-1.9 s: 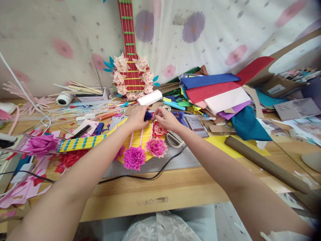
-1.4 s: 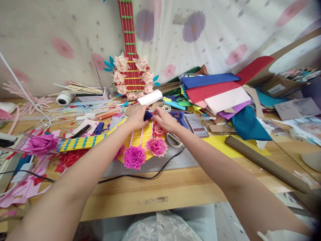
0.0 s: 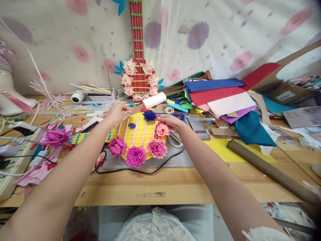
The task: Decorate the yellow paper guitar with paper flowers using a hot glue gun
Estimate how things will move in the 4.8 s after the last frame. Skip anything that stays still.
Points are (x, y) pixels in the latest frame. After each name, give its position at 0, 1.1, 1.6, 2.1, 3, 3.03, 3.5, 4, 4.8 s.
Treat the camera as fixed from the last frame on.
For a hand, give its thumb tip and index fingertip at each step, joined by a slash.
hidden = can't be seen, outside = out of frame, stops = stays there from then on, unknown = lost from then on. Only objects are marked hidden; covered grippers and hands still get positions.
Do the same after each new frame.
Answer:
yellow paper guitar with flowers: (133, 134) (135, 136) (127, 128) (125, 126) (118, 130) stops
small blue paper petal: (132, 126) (132, 126) (132, 126) (132, 126) (132, 126) (132, 126) (124, 123) (128, 116) (157, 136)
left hand: (131, 112)/(131, 112) (114, 116)/(104, 112) (119, 101)/(114, 104) (117, 104)/(112, 102) (109, 107)/(107, 107) (109, 107)/(107, 107) (107, 107)/(106, 106) (106, 106)/(106, 104) (152, 123)/(154, 122)
right hand: (155, 119)/(154, 121) (162, 135)/(161, 132) (147, 136)/(148, 131) (144, 137)/(145, 134) (150, 123)/(153, 120) (147, 121)/(150, 118) (132, 119)/(134, 106) (135, 113)/(137, 105) (161, 133)/(162, 125)

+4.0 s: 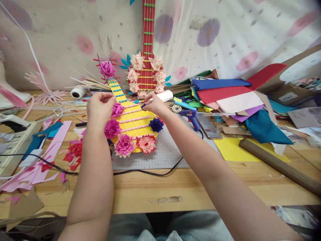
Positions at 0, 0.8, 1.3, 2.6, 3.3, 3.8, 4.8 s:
small blue paper petal: (144, 106) (170, 128) (171, 127) (166, 127) (165, 128) (163, 129) (161, 128)
left hand: (114, 98)/(113, 97) (164, 118)/(166, 117) (165, 140)/(166, 136) (161, 131)/(162, 126) (162, 132)/(163, 125) (162, 131)/(160, 122) (162, 128)/(161, 126)
right hand: (143, 108)/(145, 99) (170, 130)/(171, 122) (171, 128)/(172, 121) (170, 126)/(167, 122) (170, 129)/(166, 123) (167, 129)/(166, 123) (197, 121)/(202, 123)

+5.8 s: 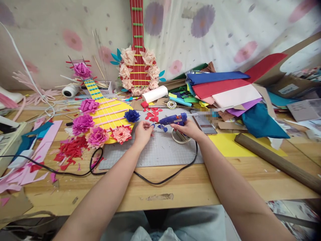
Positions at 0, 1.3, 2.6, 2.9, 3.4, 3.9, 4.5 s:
blue hot glue gun: (175, 120) (174, 120) (185, 113) stops
small blue paper petal: (153, 125) (154, 126) (152, 123) (151, 119) (150, 120) (148, 112) (145, 119)
left hand: (154, 126)/(150, 124) (154, 126)/(150, 124) (152, 122)/(149, 122) (151, 121)/(148, 120) (149, 121)/(147, 120) (151, 122)/(148, 120) (138, 119)/(138, 100)
right hand: (169, 125)/(172, 126) (169, 125)/(174, 129) (180, 116)/(184, 116) (182, 121)/(192, 122) (150, 121)/(152, 120) (148, 112)/(151, 112) (147, 118)/(150, 116)

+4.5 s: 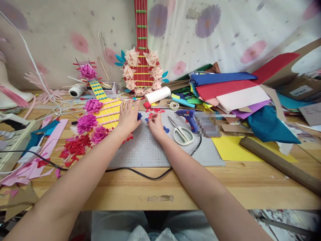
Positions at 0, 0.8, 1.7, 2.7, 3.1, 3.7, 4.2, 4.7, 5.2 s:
small blue paper petal: (147, 120) (146, 121) (140, 119) (140, 117) hidden hidden hidden hidden hidden
left hand: (140, 119)/(140, 101) (139, 123)/(143, 103) (137, 117)/(134, 102) (137, 120)/(135, 103) (138, 121)/(140, 102) (138, 120)/(144, 102) (147, 112)/(153, 101) (153, 131)/(157, 125) (155, 130)/(158, 125)
right hand: (149, 119)/(152, 116) (148, 120)/(151, 117) (141, 121)/(145, 117) (142, 118)/(146, 116) (143, 118)/(146, 116) (143, 118)/(146, 116) (160, 113)/(162, 111) (165, 128)/(164, 124) (168, 124)/(167, 118)

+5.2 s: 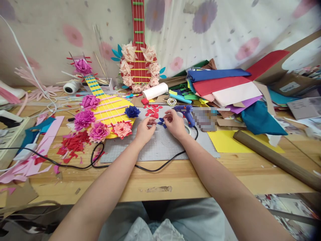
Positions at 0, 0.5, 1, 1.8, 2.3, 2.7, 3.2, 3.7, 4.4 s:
blue hot glue gun: (185, 110) (185, 110) (185, 110) (185, 110) (185, 110) (184, 110) (173, 118) stops
small blue paper petal: (161, 120) (156, 124) (155, 124) stops
left hand: (153, 126)/(156, 120) (153, 125)/(152, 118) (154, 125)/(152, 118) (155, 117)/(155, 120) (155, 121)/(153, 120) (155, 121)/(154, 121) (152, 120)/(151, 120) stops
right hand: (165, 120)/(164, 114) (161, 122)/(160, 116) (159, 125)/(156, 117) (160, 122)/(156, 117) (178, 121)/(187, 125) (178, 114)/(184, 115) (170, 124)/(174, 127) stops

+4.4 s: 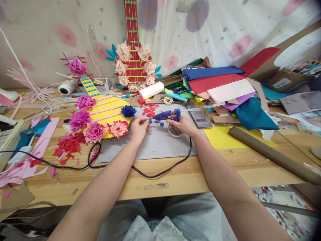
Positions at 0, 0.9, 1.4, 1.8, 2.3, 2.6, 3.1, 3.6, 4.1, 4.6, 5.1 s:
blue hot glue gun: (169, 115) (180, 109) stops
small blue paper petal: (150, 121) (148, 118) (147, 116) (146, 115) (144, 107) (143, 113) (136, 115) (134, 113) (134, 111) hidden hidden
left hand: (149, 120)/(148, 120) (148, 117)/(146, 117) (146, 119)/(144, 118) (147, 118)/(145, 117) (134, 106)/(137, 109) (138, 116)/(132, 96) (133, 111)/(128, 93) (133, 111)/(127, 98) (133, 111)/(126, 98) (133, 111)/(126, 99) (131, 104)/(125, 98)
right hand: (165, 120)/(170, 125) (176, 112)/(180, 115) (178, 118)/(187, 118) (146, 118)/(149, 117) (145, 107)/(147, 108) (145, 112)/(146, 110) (139, 114)/(142, 110) (135, 115)/(139, 110) (136, 113)/(138, 109) (133, 115)/(138, 109) (136, 112)/(142, 106)

